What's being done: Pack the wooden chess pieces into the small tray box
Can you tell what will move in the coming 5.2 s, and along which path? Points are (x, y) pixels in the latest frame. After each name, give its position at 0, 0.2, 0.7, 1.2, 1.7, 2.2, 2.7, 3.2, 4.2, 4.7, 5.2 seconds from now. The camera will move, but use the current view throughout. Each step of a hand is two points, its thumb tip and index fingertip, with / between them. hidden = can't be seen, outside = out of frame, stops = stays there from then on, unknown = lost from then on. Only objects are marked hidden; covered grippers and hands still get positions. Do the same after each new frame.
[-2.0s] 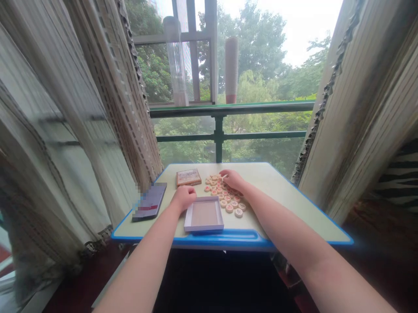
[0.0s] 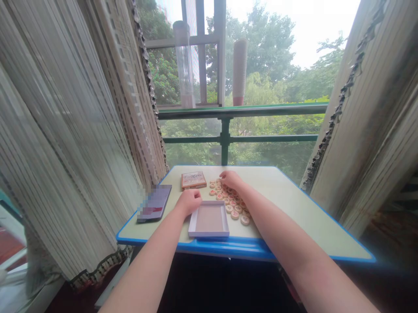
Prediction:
right hand: (220, 180)/(219, 177) (218, 179)/(218, 178) (216, 182)/(218, 181) (225, 181)/(221, 180) (221, 186)/(223, 186) (221, 185)/(219, 183) (213, 181)/(211, 180) (215, 180)/(213, 180) (212, 182)/(210, 180) (217, 181)/(215, 181) (220, 183)/(217, 182)

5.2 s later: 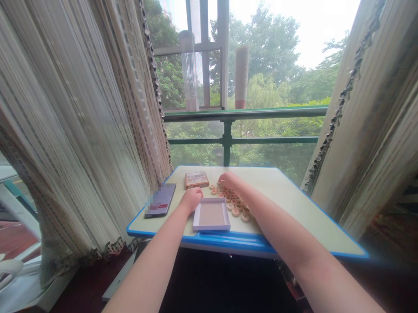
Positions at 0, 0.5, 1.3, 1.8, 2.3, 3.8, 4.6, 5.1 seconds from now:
round wooden chess piece: hidden (224, 184) (221, 194) (217, 195) (201, 207) (201, 206) (200, 210) (196, 209)
round wooden chess piece: hidden hidden hidden hidden hidden (225, 183) (224, 184) (211, 194)
left hand: (198, 195)/(202, 198) (199, 196)/(201, 200) (200, 197)/(202, 200) (198, 195)/(203, 200) (196, 197)/(201, 199) (197, 200)/(197, 201) (201, 207)/(201, 206) (199, 206)/(201, 205)
right hand: (222, 182)/(219, 182) (226, 185)/(223, 185) (222, 198)/(220, 197) (218, 198)/(217, 196) (200, 213)/(202, 210) (225, 185)/(226, 185) (223, 184)/(226, 186) (210, 203)/(212, 200)

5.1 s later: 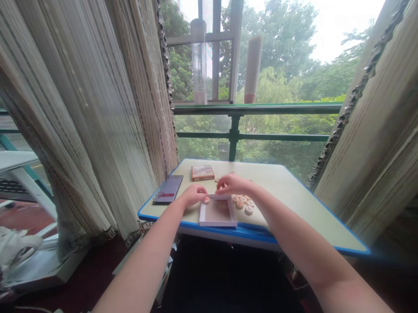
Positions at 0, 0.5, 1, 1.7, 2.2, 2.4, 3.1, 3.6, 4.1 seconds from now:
round wooden chess piece: (217, 186) (213, 189) (212, 187) (206, 191) stops
left hand: (205, 197)/(207, 197) (203, 194)/(206, 195) (201, 189)/(201, 192) stops
right hand: (217, 194)/(219, 192) (211, 197)/(215, 193) (212, 191)/(210, 187) (206, 196)/(208, 192) stops

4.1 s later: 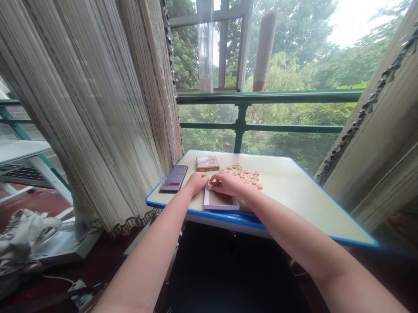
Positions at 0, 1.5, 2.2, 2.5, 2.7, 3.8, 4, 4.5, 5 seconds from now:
right hand: (212, 188)/(211, 184) (210, 186)/(211, 183) (210, 187)/(212, 184) (210, 187)/(211, 184) (214, 179)/(213, 179) (241, 174)/(238, 172) (241, 175)/(238, 173) (240, 174)/(236, 171) (237, 172)/(236, 168)

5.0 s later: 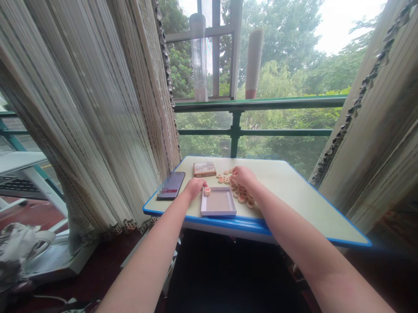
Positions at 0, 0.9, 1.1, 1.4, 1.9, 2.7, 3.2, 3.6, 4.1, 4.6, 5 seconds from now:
round wooden chess piece: (234, 173) (221, 176) (220, 177) (219, 176) (214, 189) (212, 199) (209, 198) stops
right hand: (233, 177)/(233, 173) (221, 180)/(220, 177) (220, 178)/(218, 175) (221, 178)/(216, 176) (217, 192)/(215, 188) (215, 202)/(215, 197) (213, 199)/(213, 196) stops

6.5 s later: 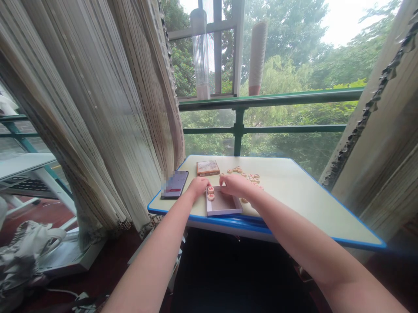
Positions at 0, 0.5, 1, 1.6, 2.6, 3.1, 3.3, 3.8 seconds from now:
left hand: (207, 183)/(211, 187) (208, 183)/(211, 187) (210, 184)/(214, 187) (213, 180)/(217, 183) (212, 172)/(215, 177) (211, 175)/(213, 178) stops
right hand: (222, 188)/(222, 185) (227, 187)/(225, 185) (255, 187)/(252, 186) (258, 187)/(253, 186) (261, 187)/(258, 183) stops

